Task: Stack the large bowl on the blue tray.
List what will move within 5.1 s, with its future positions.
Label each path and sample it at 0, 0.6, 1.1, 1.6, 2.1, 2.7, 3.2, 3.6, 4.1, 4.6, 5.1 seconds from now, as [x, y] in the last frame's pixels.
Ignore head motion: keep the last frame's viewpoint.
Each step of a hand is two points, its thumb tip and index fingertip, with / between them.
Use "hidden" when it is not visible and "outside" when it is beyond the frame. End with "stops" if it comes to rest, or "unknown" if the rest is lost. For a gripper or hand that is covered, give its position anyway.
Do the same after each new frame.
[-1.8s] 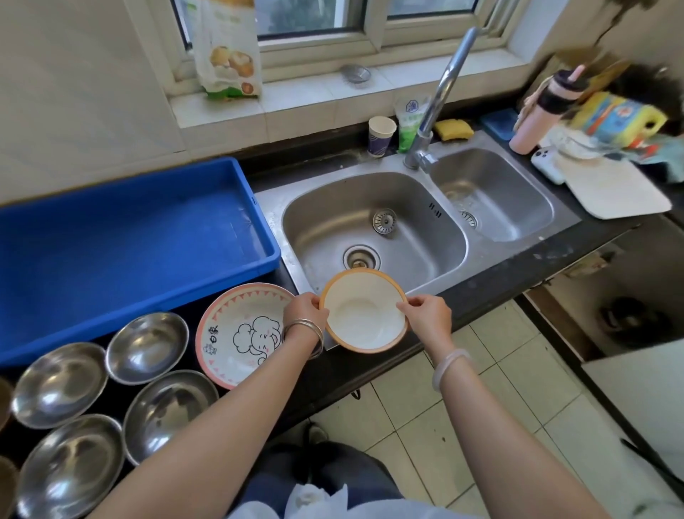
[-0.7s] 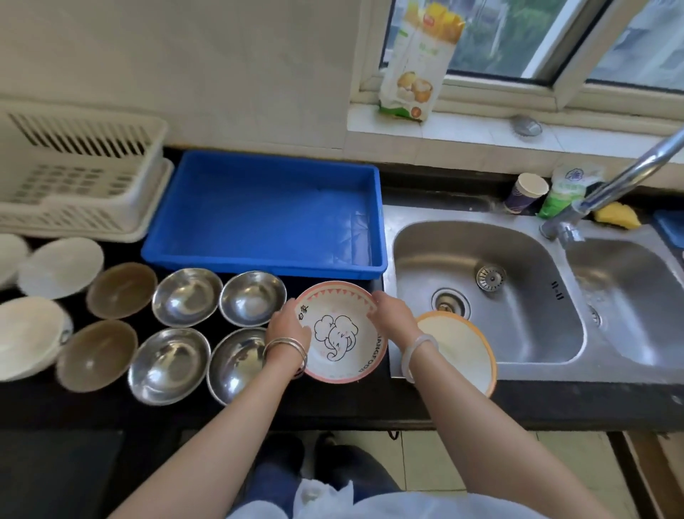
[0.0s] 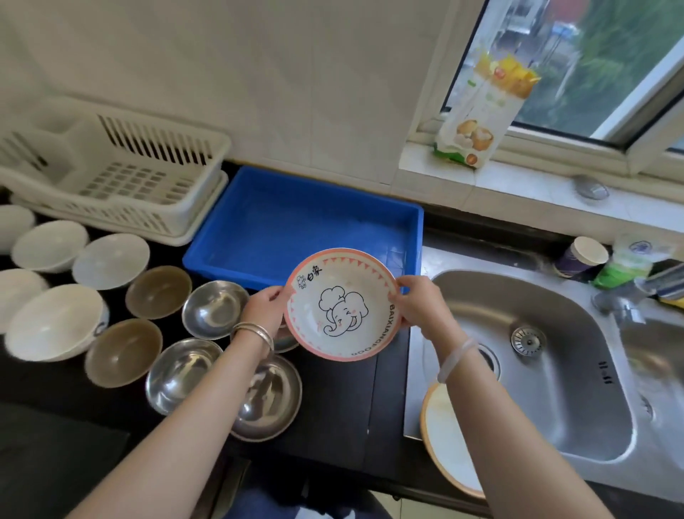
orange-rimmed large bowl: [449, 441] [449, 441] [449, 441] [449, 441] [449, 441] [449, 441] [449, 441] [465, 430] [426, 369] [327, 259] [269, 193]
large elephant-print bowl: [343, 305] [274, 230] [266, 228] [263, 213] [262, 202] [262, 219] stops
left hand: [291, 284]/[299, 296] [236, 237]/[247, 232] [237, 236]/[242, 233] [240, 233]/[244, 233] [240, 222]/[243, 220] [252, 236]/[256, 232] [389, 350]/[392, 343] [434, 412]/[433, 382] [391, 342]/[395, 332] [286, 254]/[290, 253] [234, 200]/[238, 190]
right hand: [394, 293]/[386, 290] [317, 239]/[310, 234] [301, 239]/[298, 239] [292, 232]/[293, 235] [290, 223]/[293, 226] [308, 230]/[304, 232] [445, 340]/[440, 336] [508, 423]/[503, 409] [470, 365]/[468, 352] [370, 252]/[368, 243] [304, 187]/[302, 188]

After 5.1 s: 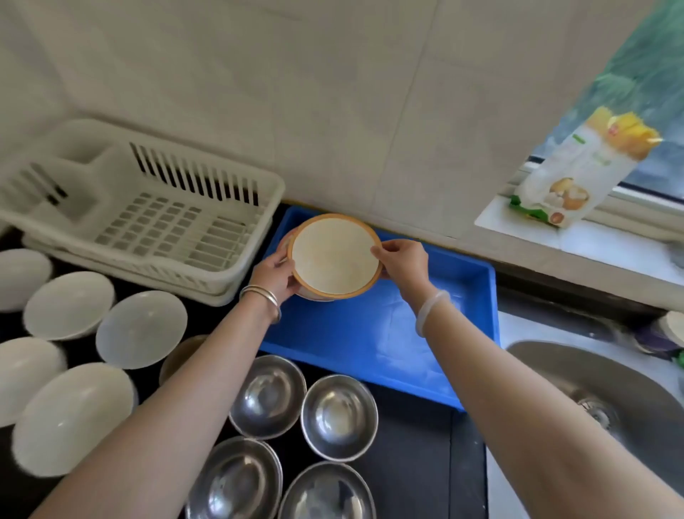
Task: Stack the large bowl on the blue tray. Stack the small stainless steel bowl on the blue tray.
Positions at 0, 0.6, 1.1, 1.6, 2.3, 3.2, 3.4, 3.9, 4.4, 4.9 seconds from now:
small stainless steel bowl: [339, 417] [339, 417] [339, 417] [339, 417] [346, 422] [372, 458] [368, 465] [368, 461] [401, 352] [398, 320]
wider stainless steel bowl: [326, 494] [326, 494] [326, 494] [326, 494] [326, 516] [352, 493] [356, 502] [362, 497] [396, 357] [395, 326]
left hand: [293, 263]/[295, 247] [286, 262]/[290, 250] [288, 265]/[286, 251] [305, 373]/[304, 360] [301, 470]/[312, 456] [323, 444]/[324, 431] [329, 460]/[328, 440] [331, 463]/[328, 439] [364, 341]/[361, 335] [368, 312]/[369, 307]
right hand: [374, 249]/[373, 251] [357, 249]/[354, 252] [370, 253]/[359, 260] [385, 317]/[374, 328] [380, 427]/[375, 437] [410, 454]/[403, 455] [403, 454]/[403, 452] [398, 445]/[392, 441] [432, 339]/[429, 344] [424, 312]/[418, 318]

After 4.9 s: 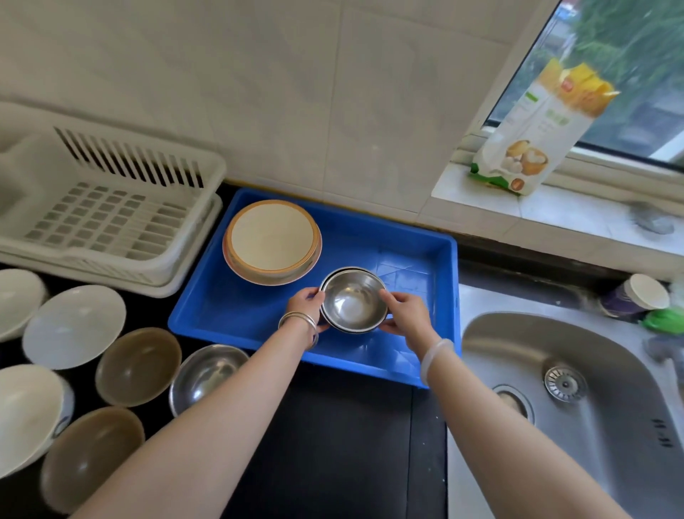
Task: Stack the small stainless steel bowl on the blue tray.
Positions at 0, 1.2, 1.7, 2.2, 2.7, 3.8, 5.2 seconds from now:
small stainless steel bowl: [354, 300] [355, 250] [356, 247] [350, 258] stops
wider stainless steel bowl: [353, 306] [352, 265] [353, 261] [356, 273] stops
small stainless steel bowl: [205, 378] [205, 378] [205, 378] [205, 378] [216, 384] [220, 459] [365, 255]
wider stainless steel bowl: [172, 470] [172, 470] [172, 470] [172, 470] [190, 477] [222, 454] [363, 260]
left hand: [323, 293]/[325, 289] [331, 261]/[332, 262] [330, 259]/[330, 259] [283, 332]/[282, 324] [159, 494]/[153, 480] [183, 477]/[187, 466] [332, 263]/[338, 256]
right hand: [381, 290]/[377, 296] [380, 263]/[379, 260] [382, 260]/[377, 259] [347, 316]/[335, 317] [246, 384]/[249, 377] [262, 437]/[263, 440] [392, 263]/[385, 262]

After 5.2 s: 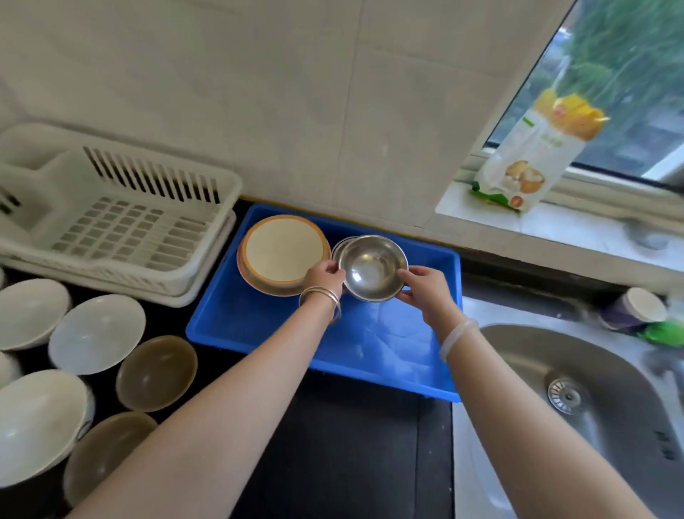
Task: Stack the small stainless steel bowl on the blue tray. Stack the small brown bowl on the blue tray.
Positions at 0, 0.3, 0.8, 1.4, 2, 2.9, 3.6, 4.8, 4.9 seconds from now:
small stainless steel bowl: [373, 268] [370, 256] stops
small brown bowl: [156, 372] [156, 372] [156, 372] [156, 372] [156, 372] [126, 427] [136, 453] [415, 312] [420, 308]
small brown bowl: [105, 452] [105, 452] [105, 452] [105, 452] [105, 452] [138, 466] [148, 461] [414, 318] [418, 313]
left hand: [342, 275]/[348, 268] [344, 264]/[347, 265] [350, 275]/[340, 270] [342, 287]/[330, 277] [158, 435]/[154, 414] [95, 485]/[95, 465] [95, 485]/[98, 468] [393, 318]/[395, 309] [399, 315]/[402, 306]
right hand: [398, 276]/[392, 274] [395, 260]/[390, 263] [391, 256]/[385, 259] [397, 267]/[397, 264] [224, 374]/[223, 371] [167, 404]/[157, 408] [166, 431]/[173, 410] [429, 335]/[425, 329] [432, 332]/[425, 325]

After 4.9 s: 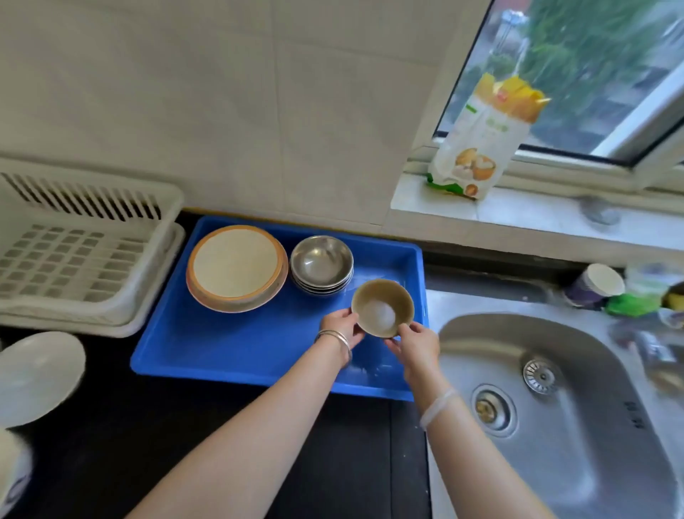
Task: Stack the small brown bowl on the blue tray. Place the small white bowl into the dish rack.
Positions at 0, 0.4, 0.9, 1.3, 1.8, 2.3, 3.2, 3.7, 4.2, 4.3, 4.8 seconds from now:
small brown bowl: [383, 308] [383, 285] [380, 272] stops
small brown bowl: [383, 314] [383, 290] [380, 278] [382, 278] [382, 278] [382, 278] [382, 278] [382, 278] hidden hidden hidden
wider white bowl: [13, 469] [13, 469] [13, 469] [13, 469] [13, 469] [13, 469] outside outside outside outside outside
small white bowl: [37, 377] [37, 377] [37, 377] [37, 377] [37, 377] [37, 377] outside outside outside outside outside
left hand: [361, 318]/[365, 309] [366, 299]/[365, 291] [367, 286]/[362, 280] [363, 298]/[355, 291] [217, 370]/[217, 355] outside outside outside outside outside outside
right hand: [397, 332]/[391, 325] [393, 310]/[385, 302] [392, 293]/[387, 285] [399, 290]/[391, 289] [277, 332]/[268, 338] [76, 389]/[101, 374] [5, 420]/outside [2, 451]/[2, 449] [4, 461]/[18, 434] [4, 464]/[15, 438] outside

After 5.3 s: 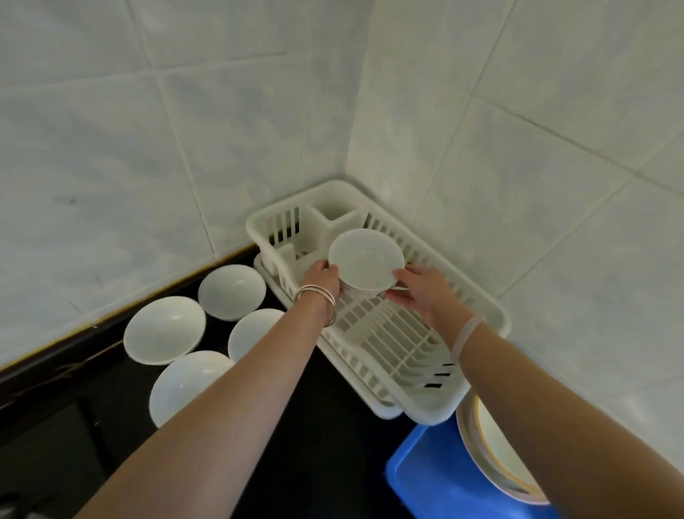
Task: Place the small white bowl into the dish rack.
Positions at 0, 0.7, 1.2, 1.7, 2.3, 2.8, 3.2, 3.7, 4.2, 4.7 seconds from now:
wider white bowl: [364, 270] [357, 278] [358, 278] [350, 279] [350, 279] [350, 279] [350, 279] [350, 279] [350, 279] hidden
small white bowl: [366, 259] [359, 254] [358, 254] [352, 256] stops
small white bowl: [184, 385] [184, 385] [184, 385] [184, 385] [201, 390] [201, 390] [202, 420] [205, 402] [216, 384] [386, 315]
small white bowl: [252, 333] [252, 333] [252, 333] [252, 333] [264, 342] [246, 345] [193, 385] [201, 386] [213, 369] [386, 288]
left hand: [334, 268]/[339, 263] [334, 263]/[336, 256] [331, 257]/[336, 261] [275, 297]/[281, 288] [162, 420]/[143, 395] [164, 419]/[152, 394] [134, 410]/[154, 400] [160, 411]/[154, 389] [176, 393]/[166, 360] [350, 300]/[351, 272]
right hand: [391, 272]/[389, 270] [383, 260]/[377, 263] [391, 255]/[380, 260] [337, 286]/[324, 300] [284, 366]/[281, 373] [275, 362]/[268, 366] [226, 381]/[226, 388] [230, 387]/[234, 370] [239, 340]/[239, 341] [412, 261]/[407, 280]

